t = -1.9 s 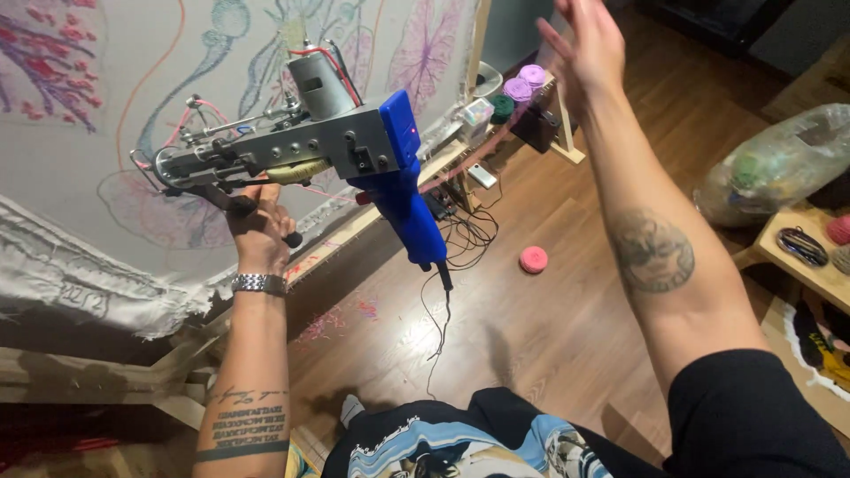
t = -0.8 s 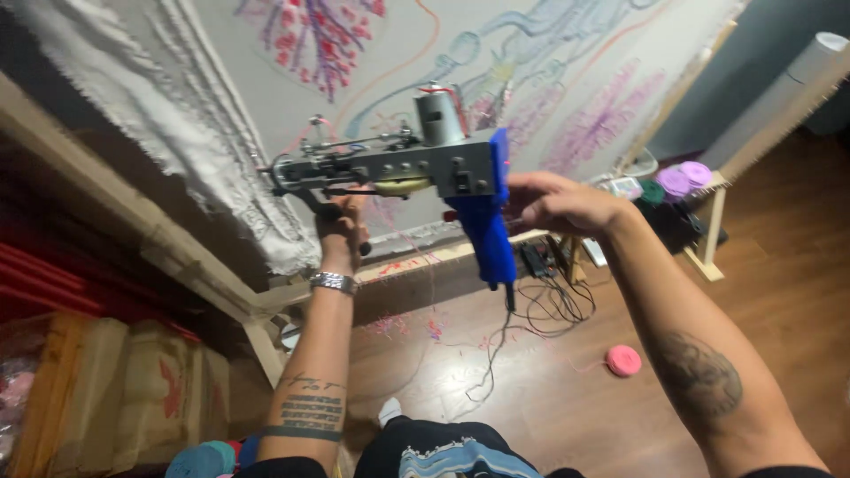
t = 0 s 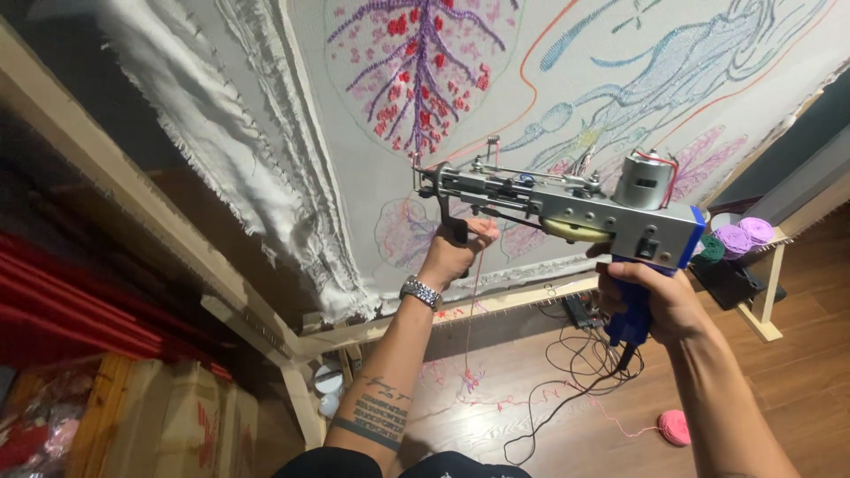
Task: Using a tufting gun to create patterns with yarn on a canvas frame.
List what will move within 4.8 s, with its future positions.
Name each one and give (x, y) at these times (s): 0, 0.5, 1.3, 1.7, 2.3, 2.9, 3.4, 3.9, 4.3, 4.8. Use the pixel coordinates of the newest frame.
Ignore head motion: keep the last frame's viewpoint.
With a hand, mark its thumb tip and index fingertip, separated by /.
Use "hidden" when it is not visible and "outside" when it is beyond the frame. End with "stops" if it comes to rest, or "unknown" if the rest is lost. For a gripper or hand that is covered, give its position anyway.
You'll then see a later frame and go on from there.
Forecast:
silver tufting gun with blue handle: (594, 216) (588, 218) (591, 220) (586, 214) (564, 196) (530, 180) (518, 170) (549, 173) (571, 192) (609, 205)
pink yarn strand: (474, 292) (469, 277) (460, 265) (458, 262) (440, 248) (443, 232) (443, 220) (438, 231) (436, 252) (453, 258)
left hand: (492, 239)/(491, 233) (499, 230)/(500, 221) (497, 199)/(499, 206) (495, 198)/(503, 201) (474, 182)/(481, 187) (465, 163)/(463, 156) (459, 151)/(456, 149) (474, 160)/(480, 153) (481, 175)/(494, 174) (503, 189)/(507, 191)
right hand: (616, 271)/(610, 270) (609, 279)/(610, 268) (610, 301)/(611, 264) (599, 297)/(594, 253) (569, 284)/(559, 239) (519, 260)/(519, 237) (509, 245)/(508, 220) (541, 255)/(544, 224) (574, 285)/(561, 239) (616, 304)/(602, 247)

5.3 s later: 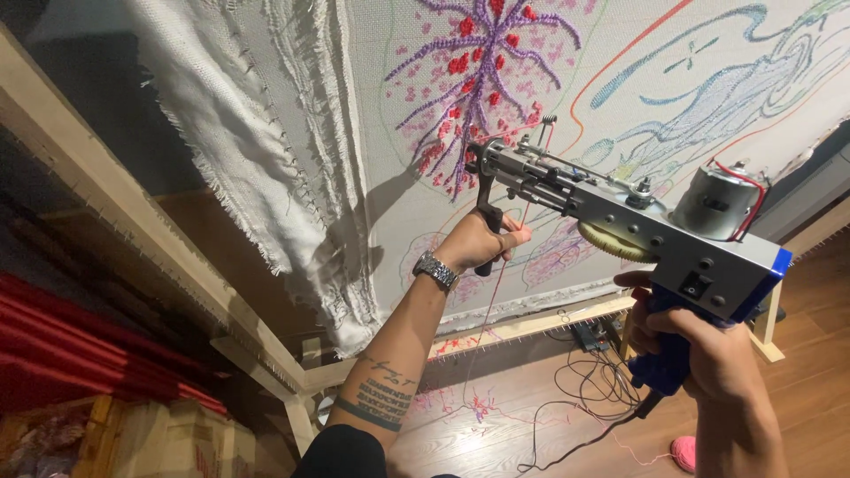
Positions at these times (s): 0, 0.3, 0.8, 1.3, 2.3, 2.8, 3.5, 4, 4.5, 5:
silver tufting gun with blue handle: (635, 227) (637, 231) (635, 228) (616, 218) (558, 203) (592, 215) (610, 216) (600, 212) (549, 202) (552, 194)
pink yarn strand: (494, 292) (492, 288) (495, 288) (489, 275) (476, 246) (478, 250) (494, 265) (488, 257) (478, 246) (487, 226)
left hand: (525, 238)/(517, 244) (527, 222)/(530, 226) (524, 215)/(535, 222) (518, 211)/(521, 220) (490, 186)/(491, 189) (511, 203)/(500, 211) (520, 208)/(519, 205) (516, 202)/(517, 201) (489, 182)/(481, 179) (500, 168)/(496, 174)
right hand: (661, 323)/(629, 281) (661, 325)/(630, 291) (659, 322)/(620, 277) (641, 307)/(608, 267) (557, 281)/(562, 266) (613, 300)/(593, 258) (634, 307)/(606, 264) (622, 299)/(596, 259) (554, 274)/(560, 275) (561, 267)/(563, 266)

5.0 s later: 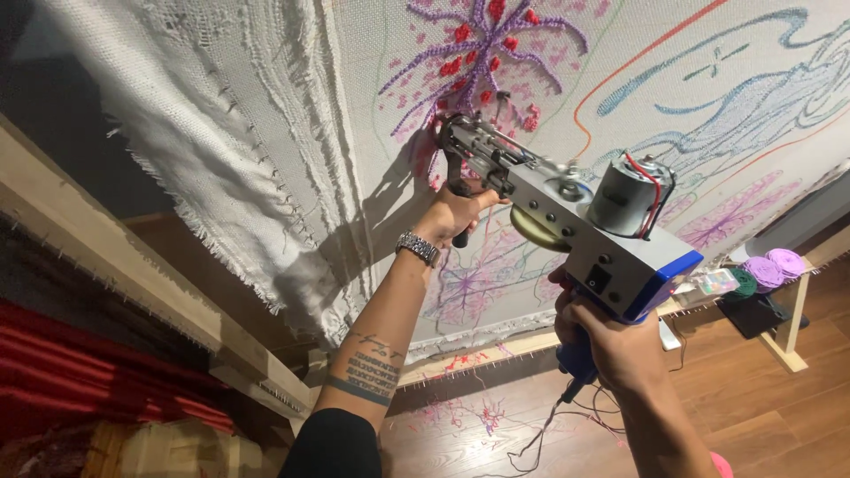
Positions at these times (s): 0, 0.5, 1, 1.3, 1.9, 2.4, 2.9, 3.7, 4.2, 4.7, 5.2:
silver tufting gun with blue handle: (559, 222) (582, 225) (663, 262) (697, 273) (746, 294) (715, 294) (702, 289) (689, 293) (691, 294) (690, 297) (690, 301)
pink yarn strand: (478, 272) (481, 297) (525, 365) (558, 386) (629, 426) stops
left hand: (505, 189)/(501, 195) (513, 199)/(510, 193) (551, 245)/(558, 242) (570, 246)/(571, 242) (450, 152)/(443, 138) (441, 148)/(445, 143) (453, 151)/(438, 139) (445, 160)/(434, 157) (440, 138)/(439, 131) (446, 137)/(444, 118) (444, 121)/(442, 99)
right hand: (565, 306)/(566, 306) (584, 322)/(588, 297) (691, 376)/(657, 320) (718, 390)/(687, 334) (753, 412)/(716, 346) (729, 411)/(696, 343) (718, 407)/(692, 346) (712, 405)/(679, 342) (713, 406)/(684, 343) (708, 406)/(674, 348) (715, 412)/(674, 351)

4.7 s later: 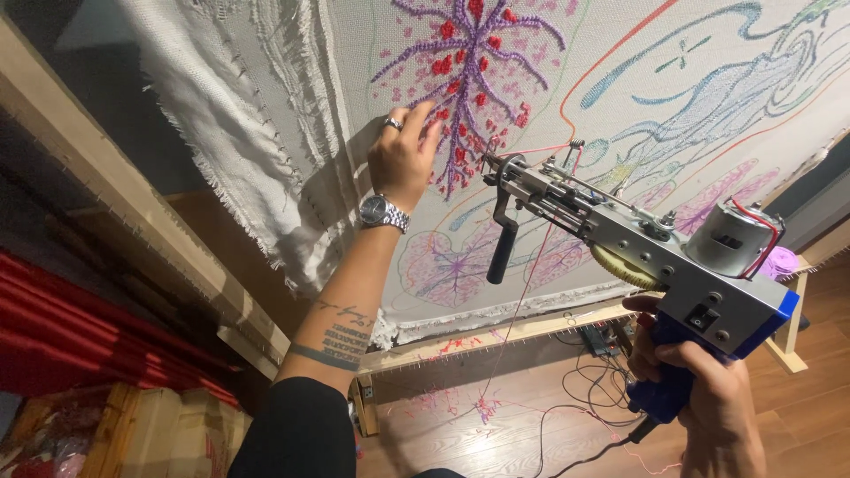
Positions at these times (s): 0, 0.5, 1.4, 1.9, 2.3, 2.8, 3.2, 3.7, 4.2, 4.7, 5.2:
silver tufting gun with blue handle: (645, 256) (645, 259) (629, 265) (626, 268) (628, 266) (631, 266) (629, 269) (604, 294) (627, 292) (598, 246) (582, 252)
pink yarn strand: (523, 292) (523, 292) (495, 304) (489, 310) (488, 312) (490, 312) (490, 306) (486, 310) (491, 321) (465, 309) (450, 309)
left hand: (433, 120)/(431, 102) (432, 106)/(430, 86) (523, 246)/(535, 244) (508, 266)/(519, 252) (513, 250)/(521, 255) (515, 267)/(525, 264) (517, 257)/(521, 256) (512, 257)/(516, 258) (523, 286)/(523, 270) (487, 250)/(503, 249) (486, 248)/(488, 249)
right hand: (660, 352)/(632, 304) (664, 356)/(632, 306) (662, 352)/(638, 304) (655, 350)/(621, 317) (656, 347)/(623, 312) (666, 347)/(642, 323) (654, 346)/(629, 322) (641, 355)/(636, 305) (642, 350)/(634, 325) (630, 311)/(602, 295) (593, 315)/(584, 297)

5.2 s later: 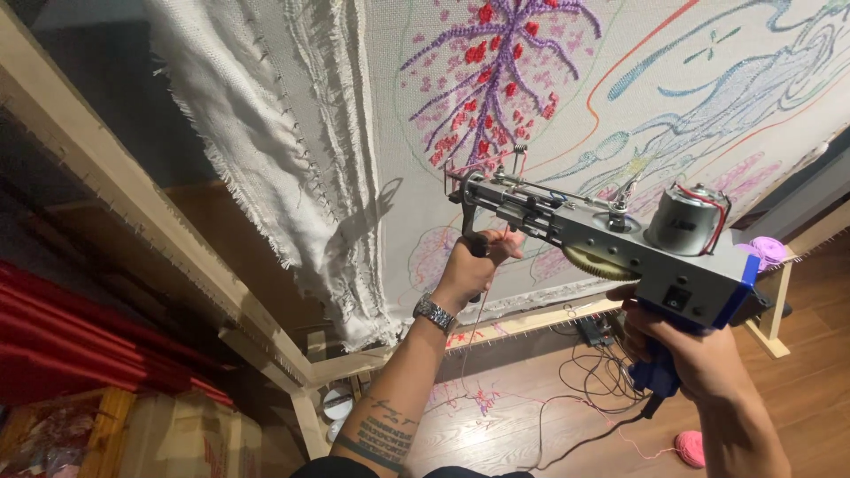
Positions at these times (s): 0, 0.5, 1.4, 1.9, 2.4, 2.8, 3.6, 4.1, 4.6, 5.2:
silver tufting gun with blue handle: (616, 251) (589, 242) (547, 222) (512, 226) (530, 232) (595, 239) (644, 242) (648, 244) (621, 241) (597, 227)
pink yarn strand: (481, 312) (472, 290) (465, 277) (449, 254) (454, 249) (479, 282) (489, 302) (494, 301) (481, 298) (470, 285)
left hand: (509, 245)/(510, 246) (488, 224)/(488, 229) (478, 199)/(478, 208) (465, 191)/(457, 205) (476, 198)/(475, 187) (492, 216)/(499, 218) (521, 224)/(530, 230) (524, 224)/(533, 230) (509, 221)/(520, 224) (495, 215)/(507, 217)
right hand: (635, 317)/(621, 297) (601, 312)/(593, 285) (555, 298)/(553, 286) (515, 292)/(518, 299) (545, 302)/(542, 281) (617, 317)/(609, 284) (664, 330)/(630, 292) (668, 335)/(641, 298) (642, 326)/(614, 288) (618, 314)/(593, 278)

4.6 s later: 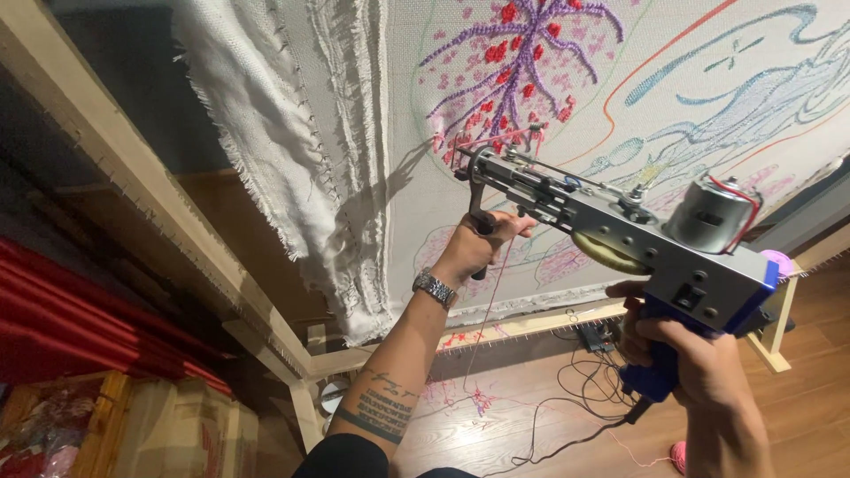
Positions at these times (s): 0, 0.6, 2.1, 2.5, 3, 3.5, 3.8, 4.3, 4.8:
silver tufting gun with blue handle: (631, 244) (607, 230) (583, 216) (655, 239) (720, 237) (705, 244) (694, 250) (666, 259) (664, 262)
pink yarn strand: (493, 295) (482, 281) (475, 264) (495, 286) (555, 320) stops
left hand: (519, 221)/(529, 224) (505, 214)/(516, 217) (491, 200)/(494, 191) (527, 215)/(536, 219) (455, 155)/(436, 166) (447, 171)/(445, 174) (442, 147)/(422, 151) (410, 159)/(410, 157) (430, 147)/(428, 137)
right hand: (649, 329)/(622, 290) (625, 316)/(601, 280) (598, 302)/(588, 255) (678, 329)/(655, 294) (717, 341)/(685, 279) (704, 346)/(679, 292) (703, 351)/(674, 293) (684, 356)/(660, 306) (685, 359)/(659, 303)

